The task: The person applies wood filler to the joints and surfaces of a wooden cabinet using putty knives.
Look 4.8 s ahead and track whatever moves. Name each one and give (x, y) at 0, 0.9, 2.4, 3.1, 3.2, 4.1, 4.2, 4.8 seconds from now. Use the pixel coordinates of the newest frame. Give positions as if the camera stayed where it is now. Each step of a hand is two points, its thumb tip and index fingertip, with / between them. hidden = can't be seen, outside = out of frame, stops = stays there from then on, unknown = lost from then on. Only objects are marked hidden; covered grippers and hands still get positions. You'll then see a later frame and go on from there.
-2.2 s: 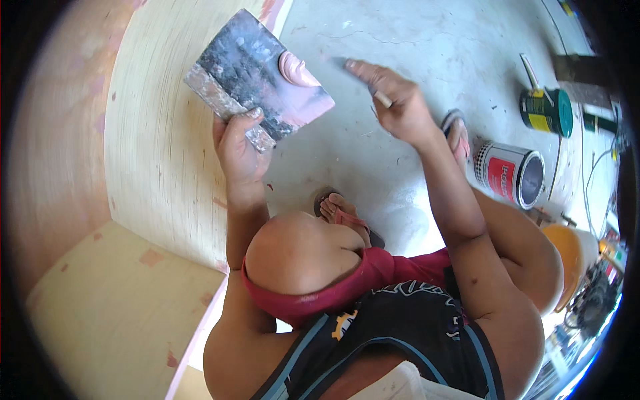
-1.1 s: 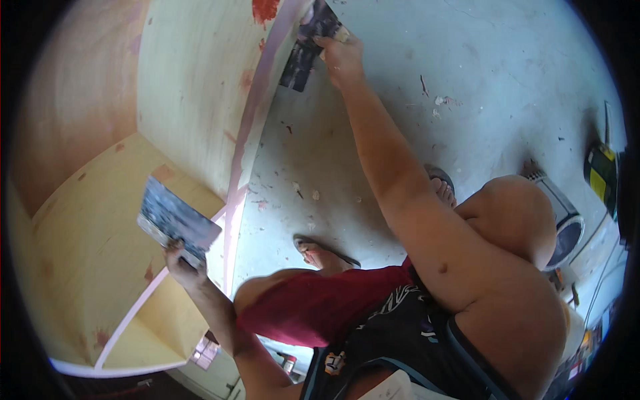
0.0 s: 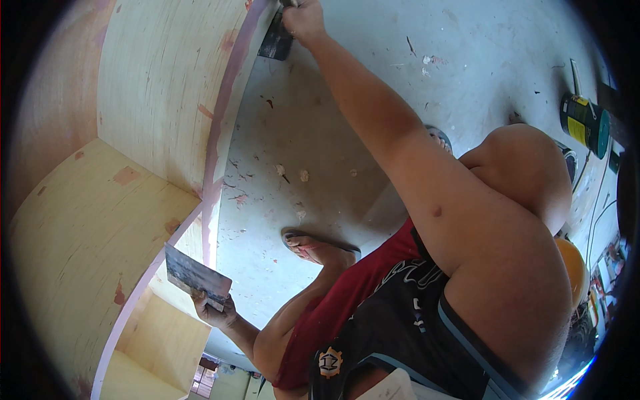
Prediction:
wide putty knife with crusted handle: (197, 275) (199, 273) (215, 265) (207, 189) (206, 186) (223, 277) (232, 274) (241, 271)
smaller putty knife with pale wooden handle: (288, 4) (256, 67) (256, 78) (246, 188) (246, 184) (274, 27) (280, 9) (229, 151)
left hand: (203, 297)/(194, 274) (204, 290)/(194, 271) (217, 285)/(210, 263) (218, 208)/(216, 187) (215, 209)/(213, 188) (228, 295)/(222, 274) (236, 289)/(229, 270) (243, 285)/(238, 266)
right hand: (293, 12)/outside (253, 80)/(251, 74) (255, 92)/(250, 61) (284, 188)/(251, 176) (281, 188)/(247, 182) outside (281, 22)/outside (239, 165)/(229, 146)

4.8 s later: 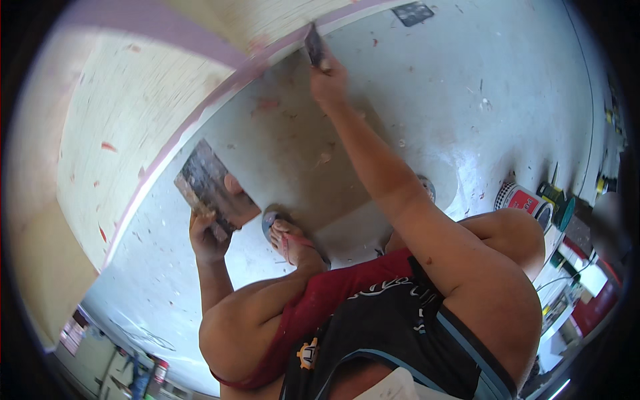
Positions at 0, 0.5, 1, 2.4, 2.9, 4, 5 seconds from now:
wide putty knife with crusted handle: (215, 188) (181, 190) (157, 225) (140, 223) (175, 221) (184, 226) (187, 227)
smaller putty knife with pale wooden handle: (315, 46) (218, 172) (192, 160) (256, 129) (321, 43) (339, 32) (242, 73)
left hand: (210, 208)/(211, 183) (185, 207)/(180, 185) (164, 244)/(153, 218) (154, 250)/(138, 236) (184, 241)/(169, 220) (190, 247)/(177, 228) (194, 250)/(183, 229)
right hand: (311, 65)/(318, 42) (238, 186)/(211, 178) (207, 176)/(194, 159) (261, 149)/(254, 138) (307, 53)/(314, 43) (334, 39)/(339, 28) (224, 95)/(228, 88)

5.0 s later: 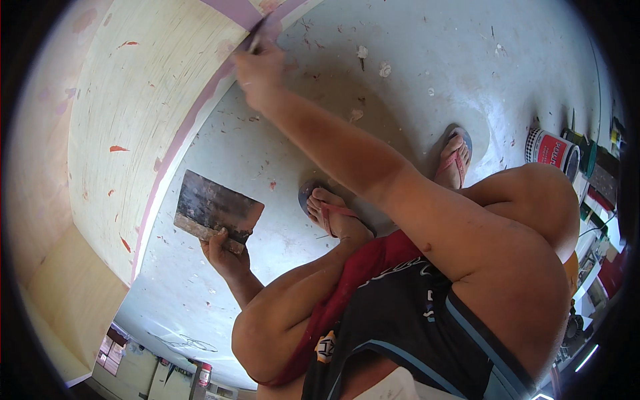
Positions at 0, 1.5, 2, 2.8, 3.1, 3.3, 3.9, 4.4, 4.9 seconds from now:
wide putty knife with crusted handle: (217, 210) (199, 215) (200, 225) (194, 191) (161, 229) (186, 238) (194, 244) (201, 253) (182, 242)
smaller putty knife with pale wooden handle: (258, 36) outside (255, 65) (218, 168) (261, 102) (268, 71) (255, 75) (210, 114) (223, 199)
left hand: (228, 233)/(213, 214) (204, 236)/(194, 213) (206, 247)/(198, 226) (209, 217)/(186, 196) (178, 243)/(156, 233) (197, 253)/(176, 239) (205, 259)/(190, 246) (211, 266)/(197, 253) (189, 258)/(178, 237)
right hand: (241, 60)/(245, 54) (347, 1)/outside (251, 77)/(258, 50) (255, 142)/(217, 156) (269, 128)/(257, 119) (265, 87)/(265, 71) (247, 94)/(253, 72) (206, 127)/(210, 97) (244, 191)/(222, 191)

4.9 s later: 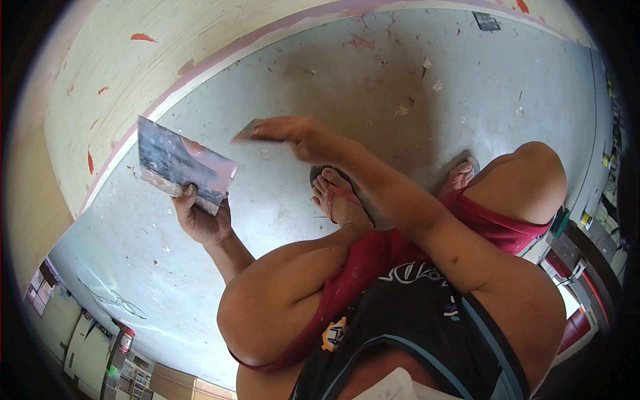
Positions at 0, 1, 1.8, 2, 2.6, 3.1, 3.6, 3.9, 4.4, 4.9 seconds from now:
wide putty knife with crusted handle: (185, 163) (196, 189) (173, 173) (187, 184) (190, 196) (184, 206) (186, 178) (190, 198) (182, 129) hidden
smaller putty knife with pale wooden handle: (256, 132) (229, 95) (297, 60) (282, 45) (288, 48) (194, 96) (327, 56) (223, 71) (241, 100) (550, 37)
left hand: (189, 186)/(180, 157) (197, 205)/(195, 189) (186, 198)/(166, 186) (199, 204)/(180, 190) (201, 211)/(182, 199) (194, 220)/(181, 208) (192, 203)/(182, 176) (196, 227)/(186, 205) (197, 159)/(182, 136) unknown
right hand: (283, 133)/(261, 121) (243, 120)/(233, 100) (291, 82)/(289, 69) (273, 63)/(277, 52) (268, 63)/(287, 44) (197, 121)/(200, 90) (311, 67)/(318, 56) (208, 105)/(217, 76) (276, 119)/(233, 116) (547, 48)/(546, 39)

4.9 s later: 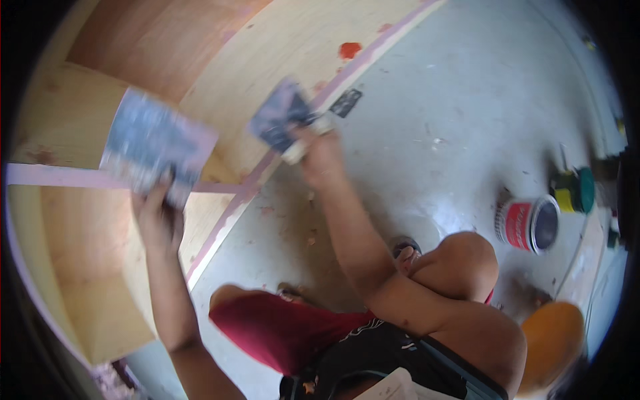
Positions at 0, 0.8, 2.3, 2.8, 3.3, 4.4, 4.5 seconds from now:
wide putty knife with crusted handle: (157, 145) outside outside outside outside outside (341, 1)
smaller putty knife with pale wooden handle: (286, 121) (482, 59) outside outside outside outside outside
left hand: (166, 178)/(156, 154) (457, 9)/outside outside outside outside outside/(334, 7) outside/(336, 8)
right hand: (288, 138)/(289, 126) (499, 63)/(490, 55) outside outside outside outside outside

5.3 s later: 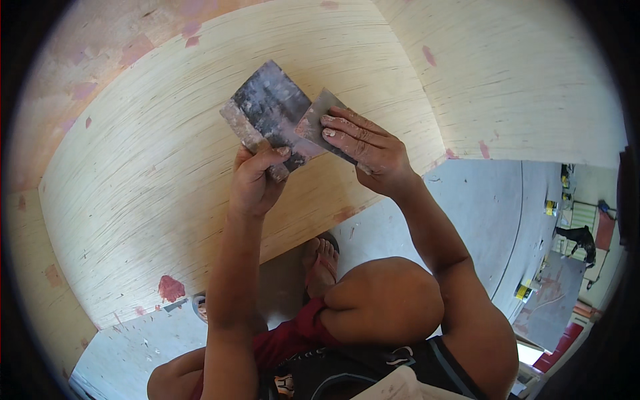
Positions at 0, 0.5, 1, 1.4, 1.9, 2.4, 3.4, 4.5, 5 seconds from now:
wide putty knife with crusted handle: (270, 115) (244, 130) (263, 74) (281, 64) (280, 64) (282, 63) stops
smaller putty knife with pale wooden handle: (328, 125) (315, 126) (422, 43) (418, 8) (420, 7) (405, 9) (412, 3) (438, 61) (443, 61)
left hand: (283, 152)/(285, 120) (269, 167)/(260, 127) (255, 93)/(259, 80) (276, 82)/(280, 74) (278, 78)/(284, 68) (281, 78)/(288, 66) (283, 80)/(292, 67) stops
right hand: (355, 143)/(327, 132) (362, 147)/(316, 136) (420, 62)/(409, 44) (416, 23)/(412, 8) (412, 24)/(413, 16) (400, 23)/(399, 12) (396, 20)/(399, 17) (435, 80)/(431, 63) (433, 81)/(437, 74)

